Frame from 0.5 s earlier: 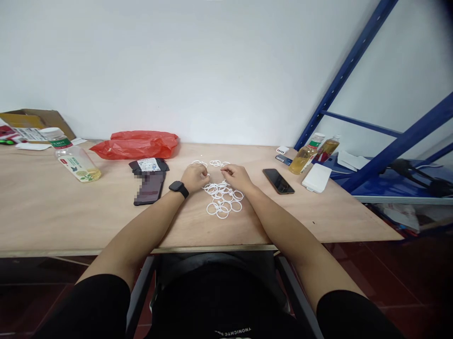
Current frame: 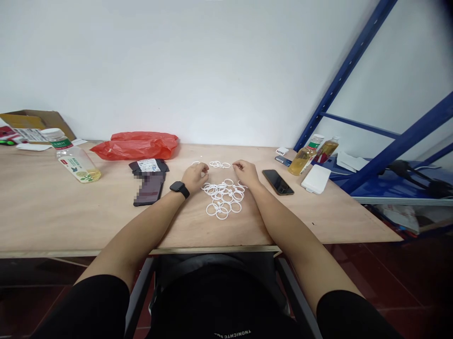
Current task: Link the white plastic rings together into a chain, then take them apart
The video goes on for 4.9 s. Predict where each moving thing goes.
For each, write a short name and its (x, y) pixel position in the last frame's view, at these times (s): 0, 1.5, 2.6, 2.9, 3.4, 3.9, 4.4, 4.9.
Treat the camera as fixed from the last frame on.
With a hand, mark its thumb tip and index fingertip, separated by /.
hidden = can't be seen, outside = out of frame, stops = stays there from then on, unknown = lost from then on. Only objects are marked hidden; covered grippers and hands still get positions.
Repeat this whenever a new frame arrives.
white plastic ring: (214, 163) (214, 163) (214, 163) (214, 163) (214, 163) (216, 169) stops
white plastic ring: (226, 165) (215, 175) hidden hidden hidden hidden hidden hidden
left hand: (206, 175)/(208, 171) (213, 178)/(213, 175) (213, 176)/(215, 176) (213, 175)/(215, 176) (217, 182)/(221, 183) (215, 178)/(217, 177) (213, 178)/(215, 179) (213, 175)/(211, 170)
right hand: (235, 166)/(232, 165) (216, 177)/(213, 176) (227, 166)/(226, 167) (224, 166)/(222, 165) (217, 170)/(214, 167) (222, 173)/(219, 172) (228, 167)/(225, 161) (222, 165)/(221, 159)

